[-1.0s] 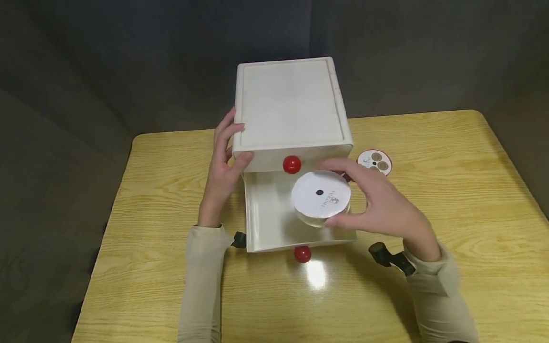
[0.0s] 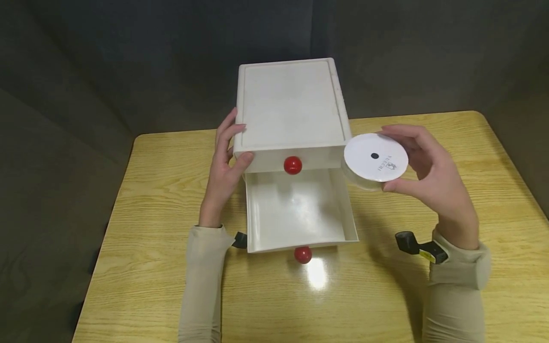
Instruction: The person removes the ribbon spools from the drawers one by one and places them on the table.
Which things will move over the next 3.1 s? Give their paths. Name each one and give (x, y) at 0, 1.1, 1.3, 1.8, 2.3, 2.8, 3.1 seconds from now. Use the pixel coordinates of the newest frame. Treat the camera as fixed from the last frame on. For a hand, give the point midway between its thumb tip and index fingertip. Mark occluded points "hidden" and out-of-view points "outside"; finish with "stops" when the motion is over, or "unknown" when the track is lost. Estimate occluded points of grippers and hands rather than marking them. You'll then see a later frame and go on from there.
white spool of cream ribbon: (375, 160) (384, 142) (398, 139) (411, 149) (409, 159) (407, 160) (401, 163)
right hand: (375, 160) (379, 148) (391, 144) (405, 149) (401, 160) (399, 161) (395, 164)

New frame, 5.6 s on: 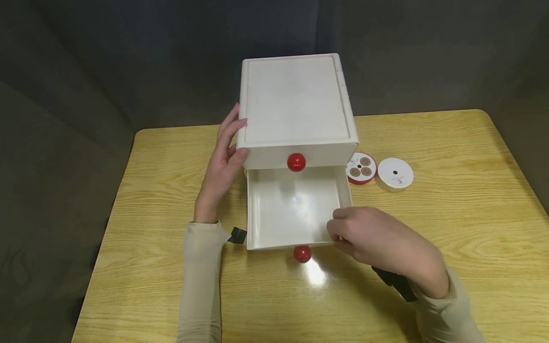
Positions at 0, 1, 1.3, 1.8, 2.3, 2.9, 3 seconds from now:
white drawer with red knob: (300, 210) (297, 184) (296, 180) (296, 176) stops
right hand: (339, 240) (319, 182) (318, 161) (315, 153) (311, 150) (316, 169) unknown

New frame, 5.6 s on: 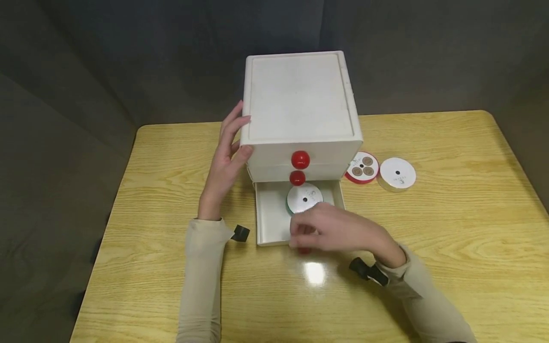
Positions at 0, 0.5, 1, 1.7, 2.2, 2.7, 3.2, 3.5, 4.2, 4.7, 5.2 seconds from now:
white spool of cream ribbon: (398, 173) (398, 173) (398, 173) (398, 173) (398, 173) (398, 173) (398, 173) (398, 173) (398, 173) (410, 169) (419, 166)
green ribbon spool: (305, 200) (305, 200) (305, 200) (304, 203) (309, 211) (348, 203) (377, 181) (378, 173) (370, 180) (388, 155) (391, 174)
right hand: (296, 243) (305, 206) (303, 202) (300, 205) (306, 214) (341, 207) (367, 184) (368, 176) (360, 182) (376, 157) (381, 171)

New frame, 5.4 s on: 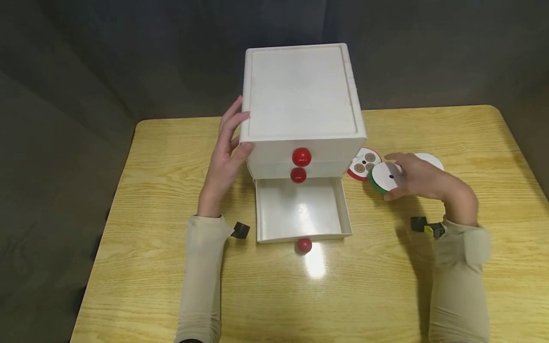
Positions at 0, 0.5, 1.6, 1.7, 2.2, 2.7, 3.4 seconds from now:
green ribbon spool: (389, 178) (386, 195) (382, 189) stops
right hand: (379, 179) (378, 193) (340, 211) (332, 221) (316, 237) (305, 261) unknown

